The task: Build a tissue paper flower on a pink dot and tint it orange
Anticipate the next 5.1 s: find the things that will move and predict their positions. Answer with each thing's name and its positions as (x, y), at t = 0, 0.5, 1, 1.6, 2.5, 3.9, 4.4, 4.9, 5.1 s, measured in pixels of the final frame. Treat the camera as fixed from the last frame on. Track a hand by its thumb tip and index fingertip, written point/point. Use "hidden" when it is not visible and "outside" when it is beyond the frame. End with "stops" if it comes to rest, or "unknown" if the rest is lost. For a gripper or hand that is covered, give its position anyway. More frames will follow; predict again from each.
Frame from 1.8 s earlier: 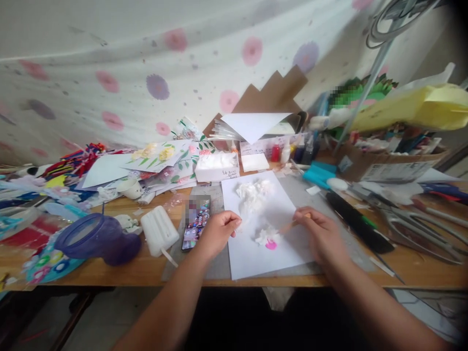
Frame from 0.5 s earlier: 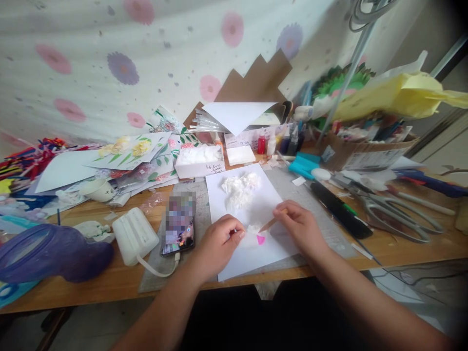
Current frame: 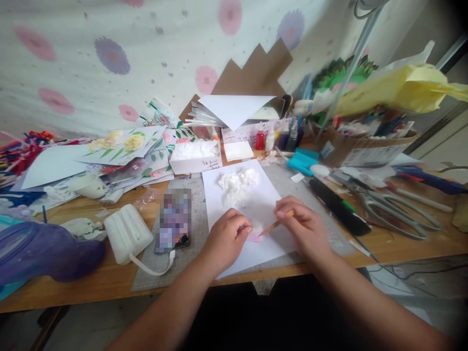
wooden stick tool: (276, 223) (266, 225) (264, 225) (272, 224) (275, 213) (266, 221) (270, 226) (264, 228) (257, 231)
left hand: (248, 228)/(249, 235) (248, 227)/(251, 233) (250, 239)/(253, 229) (251, 230)/(251, 226) (190, 184)/(194, 185) (246, 231)/(248, 233) stops
right hand: (278, 212)/(280, 223) (269, 216)/(270, 225) (263, 215)/(266, 225) (272, 211)/(275, 220) (280, 203)/(278, 208) (269, 209)/(272, 216) (273, 216)/(274, 226) (266, 221)/(269, 230) (260, 225)/(265, 236)

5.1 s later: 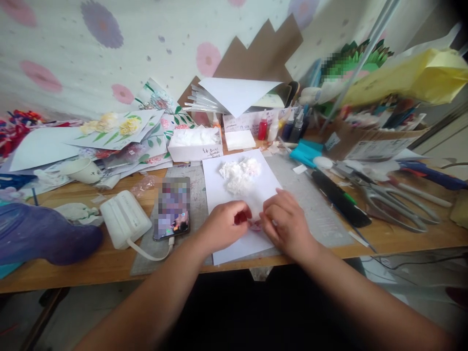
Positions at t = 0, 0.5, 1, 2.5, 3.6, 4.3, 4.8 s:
wooden stick tool: (258, 220) (274, 220) (267, 214) (277, 204) (280, 204) (267, 211) (272, 214)
bunch of white tissue squares: hidden hidden hidden (187, 120) (218, 202) (223, 198) (223, 198)
left hand: (248, 223)/(250, 222) (247, 223)/(250, 223) (254, 229)/(250, 223) (189, 117)/(185, 117) (213, 208)/(210, 213) (255, 235)/(254, 242) (250, 224)/(250, 228)
right hand: (262, 215)/(267, 225) (277, 201)/(281, 213) (268, 201)/(270, 209) (283, 193)/(282, 204) (287, 194)/(283, 202) (271, 201)/(273, 209) (274, 204)/(277, 215)

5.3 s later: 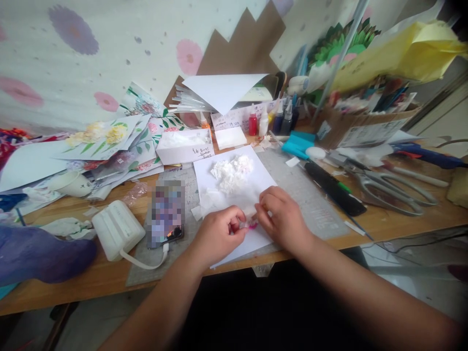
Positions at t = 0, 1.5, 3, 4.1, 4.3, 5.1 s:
small white tissue square: hidden hidden hidden hidden (196, 212) (247, 224)
left hand: (245, 231)/(244, 227) (208, 219)/(208, 217) (239, 232)/(241, 232) (197, 200)/(206, 188) (190, 203)/(193, 193) (242, 227)/(242, 224)
right hand: (258, 206)/(264, 218) (268, 196)/(270, 206) (257, 206)/(260, 216) (256, 211)/(264, 222) (257, 203)/(262, 211) (262, 205)/(268, 215)

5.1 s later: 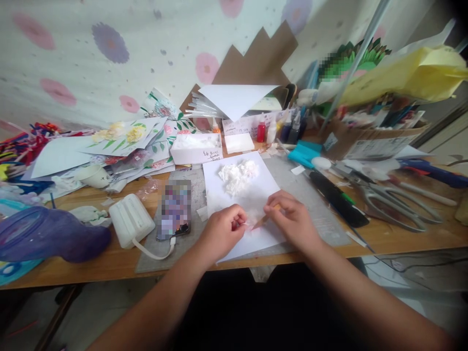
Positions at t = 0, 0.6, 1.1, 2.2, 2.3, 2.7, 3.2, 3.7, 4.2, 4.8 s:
wooden stick tool: (264, 218) (251, 223) (264, 214) (261, 217) (260, 216) (262, 214) (270, 220) (273, 239) (272, 234) (267, 224)
small white tissue square: hidden hidden hidden (228, 210) (228, 209) (237, 228) (249, 236) (260, 241) (254, 240) (251, 229)
left hand: (245, 227)/(245, 224) (245, 225)/(245, 227) (207, 206)/(209, 203) (226, 213)/(228, 208) (227, 215)/(231, 205) (236, 227)/(234, 228) (251, 239)/(249, 234) (248, 247)/(254, 243) (251, 245)/(255, 234) (249, 237)/(249, 230)
right hand: (266, 207)/(271, 218) (255, 216)/(261, 227) (265, 203)/(268, 212) (264, 203)/(268, 212) (264, 203)/(268, 212) (264, 203)/(268, 212) (273, 208)/(278, 218) (276, 230)/(276, 240) (274, 223)/(274, 230) (270, 215)/(270, 221)

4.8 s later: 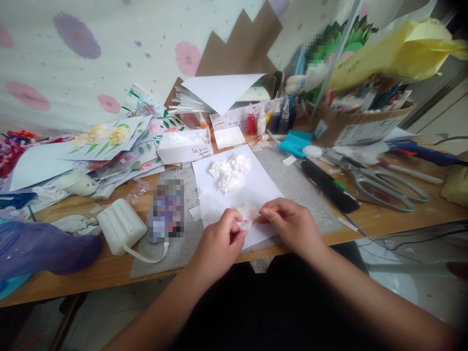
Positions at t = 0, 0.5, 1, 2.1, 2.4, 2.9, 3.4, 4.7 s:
wooden stick tool: (259, 218) (251, 213) (257, 214) (254, 213) (256, 211) (255, 208) (261, 213) (266, 207)
small white tissue square: hidden hidden hidden hidden (205, 202) (244, 230) (247, 222) hidden
left hand: (243, 232)/(242, 225) (243, 235)/(242, 227) (238, 223)/(242, 225) (205, 212)/(199, 215) (206, 207)/(206, 199) (242, 237)/(243, 241) (241, 226)/(240, 227) (201, 222)/(200, 213)
right hand: (262, 209)/(262, 215) (250, 206)/(257, 215) (261, 197)/(263, 210) (258, 199)/(259, 208) (258, 199)/(259, 208) (256, 198)/(260, 208) (261, 204)/(267, 215) (276, 191)/(275, 202)

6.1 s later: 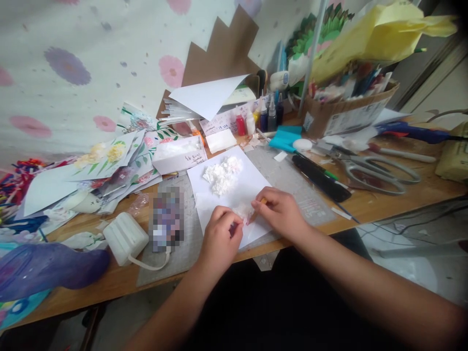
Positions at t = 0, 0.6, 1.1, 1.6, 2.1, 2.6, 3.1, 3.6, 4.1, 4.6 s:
wooden stick tool: (255, 214) (249, 216) (253, 215) (256, 213) (254, 212) (249, 216) (260, 213) (245, 215) (262, 204) (257, 206)
small white tissue square: hidden hidden hidden hidden hidden (219, 228) (244, 222) (238, 218) hidden hidden
left hand: (238, 224)/(243, 226) (237, 225)/(242, 227) (242, 229)/(247, 220) (204, 218)/(209, 215) (196, 206)/(198, 202) (214, 227)/(216, 232) (236, 225)/(240, 228) (234, 224)/(238, 226) (196, 205)/(200, 196) (229, 217)/(229, 221)
right hand: (254, 202)/(260, 213) (247, 212)/(253, 220) (252, 205)/(257, 216) (255, 199)/(260, 211) (255, 198)/(258, 208) (248, 206)/(252, 215) (258, 200)/(264, 211) (244, 214)/(249, 219) (265, 187)/(270, 199) (258, 196)/(263, 205)

